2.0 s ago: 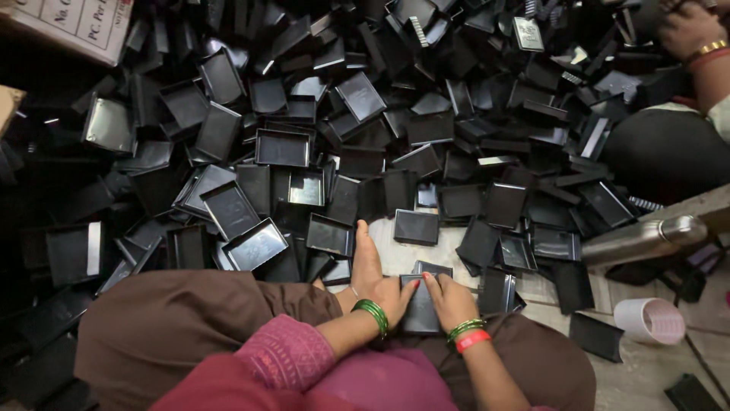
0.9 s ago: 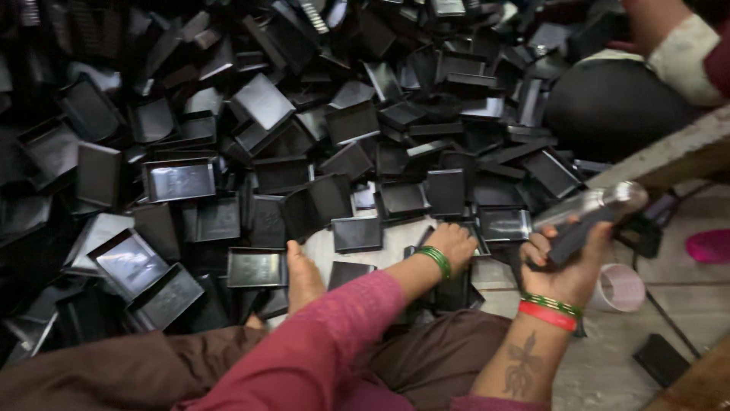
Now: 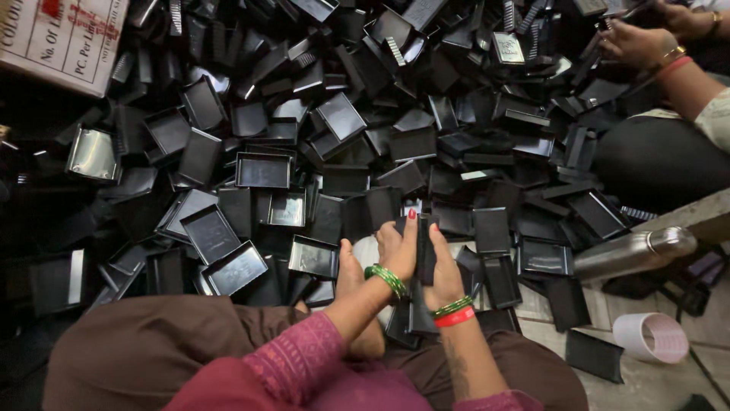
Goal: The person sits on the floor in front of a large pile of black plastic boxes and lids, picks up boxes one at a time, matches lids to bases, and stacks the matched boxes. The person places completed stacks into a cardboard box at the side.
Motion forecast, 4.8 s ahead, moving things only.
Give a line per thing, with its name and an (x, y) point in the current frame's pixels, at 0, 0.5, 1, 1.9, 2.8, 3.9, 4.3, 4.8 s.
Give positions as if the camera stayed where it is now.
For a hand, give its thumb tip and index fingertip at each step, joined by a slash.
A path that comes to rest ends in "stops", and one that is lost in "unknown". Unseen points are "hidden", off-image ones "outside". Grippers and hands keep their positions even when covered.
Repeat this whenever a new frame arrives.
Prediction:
black plastic lid: (428, 249) (434, 244) (429, 247) (432, 248) (439, 237) (441, 254) hidden hidden
black plastic box base: (411, 245) (428, 245) (423, 247) (424, 247) (426, 239) (428, 256) (391, 247) (406, 254)
black plastic lid: hidden hidden hidden hidden hidden hidden (489, 274) (425, 250)
left hand: (423, 214)/(395, 218) (427, 224)/(431, 223) (415, 228)/(430, 227) (419, 230)/(415, 218) (440, 243)/(430, 233) (443, 221)/(444, 237) (390, 220)/(400, 232) (408, 223)/(420, 233)
right hand: (440, 229)/(420, 222) (443, 228)/(430, 217) (435, 231)/(439, 211) (437, 230)/(436, 209) (455, 220)/(446, 229) (433, 255)/(442, 234) (477, 263)/(490, 266) (410, 247)/(429, 231)

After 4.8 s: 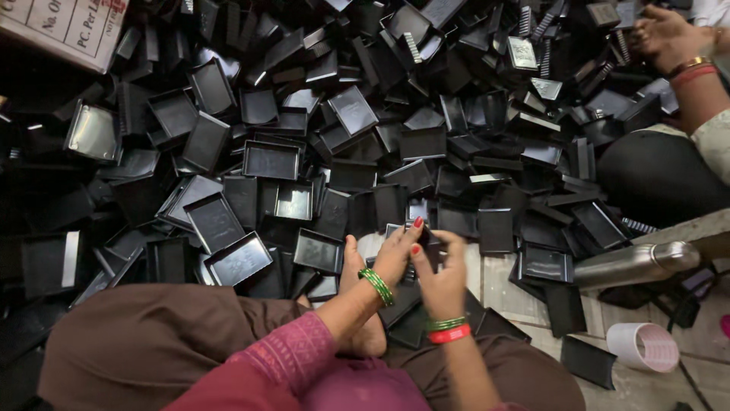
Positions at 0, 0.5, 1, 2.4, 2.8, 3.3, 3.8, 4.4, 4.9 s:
black plastic box base: (411, 253) (421, 248) (419, 253) (407, 328) stops
black plastic lid: (433, 251) (428, 246) (425, 254) (407, 328) stops
black plastic lid: (495, 231) (495, 231) (495, 231) (482, 235) (498, 217) (475, 209) (408, 231) (428, 238) (429, 240)
black plastic box base: (457, 219) (457, 219) (457, 219) (457, 219) (445, 218) (446, 217) (387, 217) (421, 240) (426, 241)
left hand: (412, 223)/(423, 232) (415, 220)/(422, 213) (426, 238)/(416, 228) (421, 195)/(407, 175) (454, 247)/(454, 243) (437, 201)/(441, 203) (392, 190)/(386, 200) (411, 215)/(428, 219) (434, 232)/(429, 237)
right hand: (416, 246)/(435, 232) (425, 236)/(431, 211) (443, 228)/(435, 220) (463, 246)/(503, 231) (482, 227)/(516, 222) (481, 214)/(476, 197) (418, 237)/(413, 223) (427, 247)/(436, 223) (447, 235)/(445, 222)

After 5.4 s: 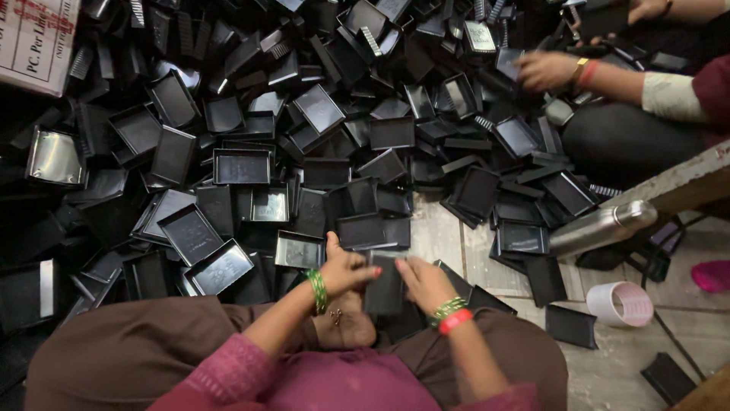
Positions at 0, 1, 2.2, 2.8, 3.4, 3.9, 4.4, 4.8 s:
black plastic lid: (384, 284) (368, 330) stops
black plastic box base: (382, 287) (368, 332) stops
left hand: (380, 272)/(369, 274) (359, 283)/(352, 284) stops
right hand: (400, 263)/(407, 269) (587, 256)/(588, 261) (651, 225)/(680, 233) (647, 219)/(677, 232) (639, 230)/(680, 240) (635, 220)/(679, 232) (641, 220)/(683, 239) (615, 239)/(668, 252)

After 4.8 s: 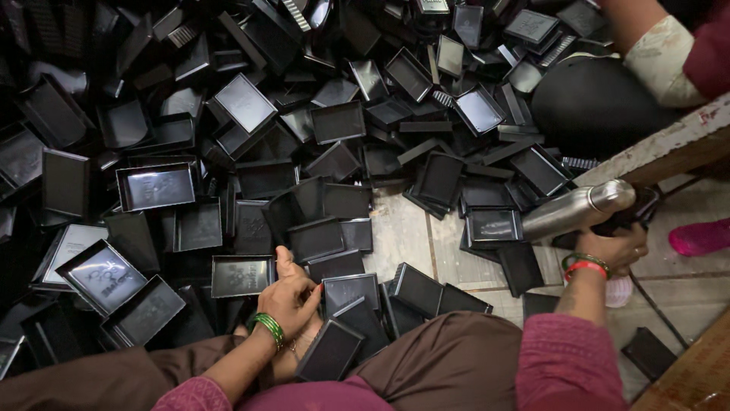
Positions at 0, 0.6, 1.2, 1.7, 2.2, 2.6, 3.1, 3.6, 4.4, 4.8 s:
black plastic box base: (338, 122) (338, 122) (338, 122) (338, 122) (338, 122) (338, 122) (338, 122) (338, 122) (308, 115) (250, 257)
black plastic lid: (347, 201) (347, 201) (347, 201) (347, 201) (347, 201) (347, 201) (347, 201) (347, 201) (356, 194) (285, 241)
left hand: (320, 291)/(313, 292) (317, 289)/(309, 290) (315, 291)/(309, 291) (316, 291)/(309, 291) (315, 292)/(308, 294) (317, 291)/(309, 292) (328, 281)/(323, 283) (335, 165)/(322, 145) (329, 135)/(286, 92) (274, 254)/(252, 245)
right hand: (590, 209)/(644, 218) (584, 221)/(625, 218) (584, 228)/(619, 217) (580, 226)/(615, 215) (580, 226)/(620, 216) (593, 227)/(637, 221) (534, 194)/(548, 185) (359, 213)/(365, 191) (362, 195)/(373, 187) (290, 246)/(307, 233)

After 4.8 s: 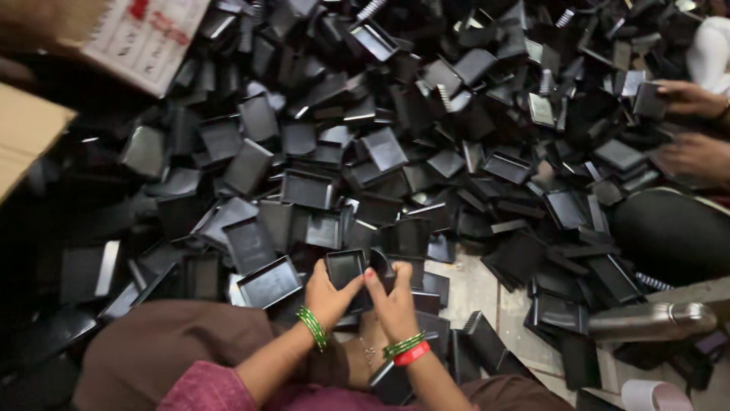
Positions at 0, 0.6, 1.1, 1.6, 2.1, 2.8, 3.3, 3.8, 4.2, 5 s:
black plastic box base: (346, 269) (329, 272) (324, 281) (333, 281) (391, 340) (392, 389) stops
black plastic lid: (381, 266) (347, 259) (325, 272) (334, 278) (393, 337) (393, 388) stops
black plastic box base: hidden (314, 189) (314, 189) (314, 189) (314, 189) (325, 193) (312, 187) (312, 262) (311, 261) (354, 318)
black plastic lid: hidden hidden hidden hidden hidden (396, 251) (403, 284) (364, 247) (316, 257) (357, 316)
left hand: (362, 274)/(342, 261) (324, 243)/(354, 232) (324, 248)/(354, 242) (349, 263)/(358, 252) (398, 329)/(391, 312) (325, 214)/(315, 161) (335, 209)/(311, 167) (316, 235)/(335, 231) (314, 234)/(340, 235) (377, 281)/(364, 275)
right hand: (376, 272)/(390, 266) (365, 254)/(382, 232) (350, 262)/(361, 234) (362, 263)/(362, 244) (418, 308)/(418, 308) (419, 255)/(410, 232) (395, 302)/(408, 290) (372, 251)/(394, 224) (331, 257)/(345, 220) (375, 288)/(380, 289)

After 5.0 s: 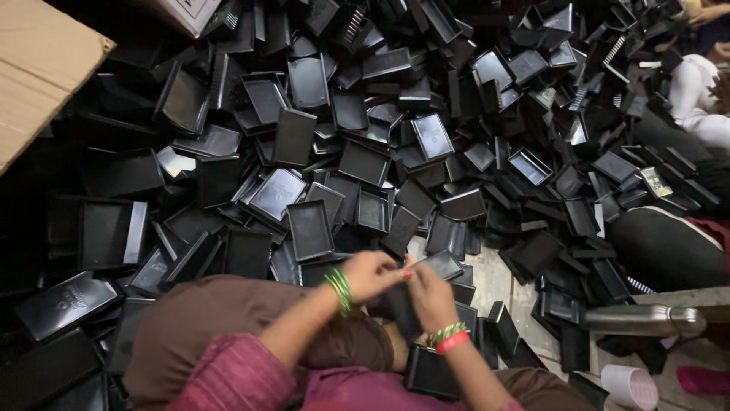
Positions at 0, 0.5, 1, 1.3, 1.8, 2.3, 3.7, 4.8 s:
black plastic box base: (395, 301) (369, 347) stops
black plastic lid: (399, 300) (369, 345) stops
black plastic box base: (364, 163) (366, 165) (387, 164) (391, 169) (364, 225) (377, 230) (442, 367) hidden
black plastic lid: (415, 199) (416, 200) (461, 222) (484, 228) (447, 205) (385, 226) (442, 364) hidden
black plastic box base: (309, 229) (309, 229) (309, 229) (309, 229) (309, 229) (309, 229) (336, 217) (373, 212)
black plastic lid: hidden hidden hidden hidden hidden (447, 234) (450, 227) (410, 223)
left hand: (408, 265)/(389, 258) (345, 177)/(348, 155) (379, 175)/(360, 167) (366, 187)/(357, 167) (367, 203)/(366, 185) (372, 206)/(385, 198) (338, 199)/(327, 203) (375, 194)/(397, 194)
right hand: (406, 272)/(406, 272) (418, 204)/(430, 183) (459, 218)/(463, 214) (488, 222)/(484, 224) (463, 194)/(434, 183) (385, 217)/(393, 187) (429, 218)/(468, 217) (404, 212)/(417, 187)

